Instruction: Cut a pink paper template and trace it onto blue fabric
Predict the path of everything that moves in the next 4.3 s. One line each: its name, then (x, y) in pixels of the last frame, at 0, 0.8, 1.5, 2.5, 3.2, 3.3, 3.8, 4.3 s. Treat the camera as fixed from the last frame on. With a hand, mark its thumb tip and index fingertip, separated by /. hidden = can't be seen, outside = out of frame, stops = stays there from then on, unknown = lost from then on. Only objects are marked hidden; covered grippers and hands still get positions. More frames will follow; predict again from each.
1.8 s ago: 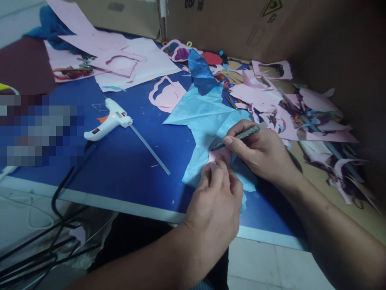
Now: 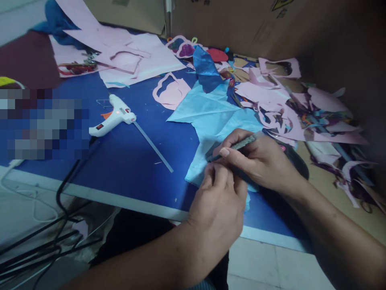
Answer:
grey-green pen: (233, 148) (235, 146) (239, 138) (240, 136) (242, 133) (243, 133) (245, 132) (256, 126)
right hand: (216, 150)/(222, 165) (219, 147)/(221, 161) (222, 138)/(230, 151) (226, 136)/(233, 149) (228, 134)/(235, 150) (228, 134)/(235, 149) (230, 132)/(239, 150) (240, 124)/(244, 135)

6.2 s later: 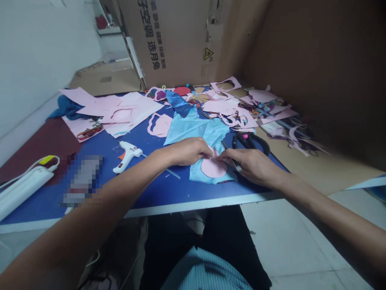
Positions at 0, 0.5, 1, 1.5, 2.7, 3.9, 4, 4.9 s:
grey-green pen: (236, 164) (233, 160) (244, 175) (226, 169) (218, 168) stops
right hand: (230, 161)/(221, 161) (234, 164)/(220, 163) (229, 174)/(221, 167) (215, 166)/(216, 173) (208, 165)/(209, 168) (208, 168)/(207, 169) (208, 167)/(208, 169) (211, 168)/(211, 170)

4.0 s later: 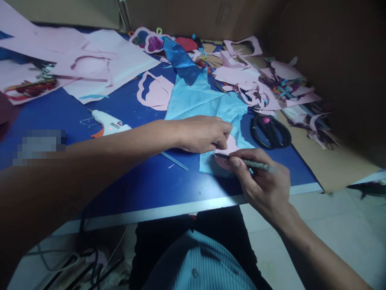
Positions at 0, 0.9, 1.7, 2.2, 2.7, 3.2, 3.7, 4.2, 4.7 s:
grey-green pen: (245, 162) (246, 163) (249, 163) (246, 162) (257, 165) (251, 166) stops
right hand: (230, 159)/(228, 160) (232, 160)/(231, 162) (235, 159)/(232, 162) (232, 159)/(230, 161) (243, 160)/(239, 165) (236, 163)/(233, 166) (235, 163)/(233, 168) (234, 163)/(233, 167) (232, 162)/(231, 166)

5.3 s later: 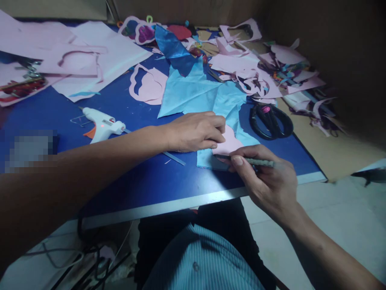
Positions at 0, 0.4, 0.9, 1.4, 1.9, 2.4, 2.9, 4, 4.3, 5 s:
grey-green pen: (248, 160) (249, 160) (252, 164) (257, 163) (251, 161) (263, 166) (286, 184) (263, 169) (255, 167) (262, 169)
right hand: (232, 157)/(230, 160) (232, 157)/(230, 161) (237, 160)/(233, 165) (239, 158)/(237, 164) (236, 158)/(233, 163) (244, 161)/(243, 166) (260, 177)/(255, 176) (241, 163)/(243, 169) (237, 161)/(236, 166) (242, 164)/(242, 169)

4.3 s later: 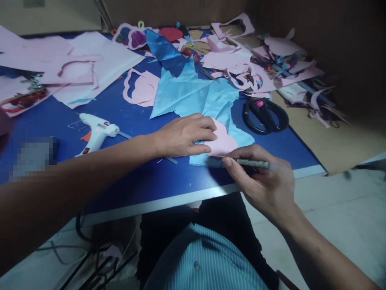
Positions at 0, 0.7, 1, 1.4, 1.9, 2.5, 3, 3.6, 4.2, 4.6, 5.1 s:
grey-green pen: (243, 162) (250, 164) (250, 165) (253, 166) (285, 170) (244, 166) (263, 170) (265, 159) (264, 159) (265, 159) (270, 159)
right hand: (225, 158)/(226, 163) (230, 160)/(231, 165) (231, 161)/(232, 167) (234, 161)/(237, 168) (255, 162)/(249, 158) (239, 168)/(226, 161) (247, 170)/(238, 158) (244, 155)/(245, 162) (245, 156)/(245, 164) (246, 156)/(246, 164) (248, 154)/(248, 162)

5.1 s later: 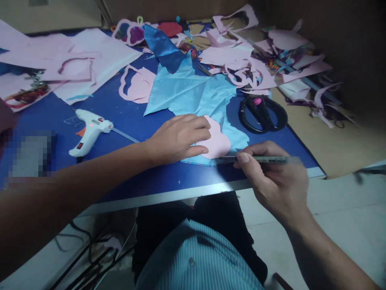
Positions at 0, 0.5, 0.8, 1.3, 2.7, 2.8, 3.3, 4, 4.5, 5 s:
grey-green pen: (259, 160) (275, 158) (264, 159) (267, 158) (240, 160) (267, 160) (270, 147) (269, 147) (275, 147) (261, 137)
left hand: (206, 149)/(206, 142) (206, 149)/(206, 142) (207, 149)/(206, 142) (206, 149)/(207, 141) (204, 147)/(215, 143) stops
right hand: (237, 154)/(238, 162) (253, 151)/(253, 160) (242, 154)/(243, 162) (245, 152)/(247, 161) (235, 163)/(219, 153) (250, 159)/(235, 147) (246, 147)/(252, 156) (245, 146)/(251, 156) (250, 143)/(254, 151) (240, 138)/(244, 149)

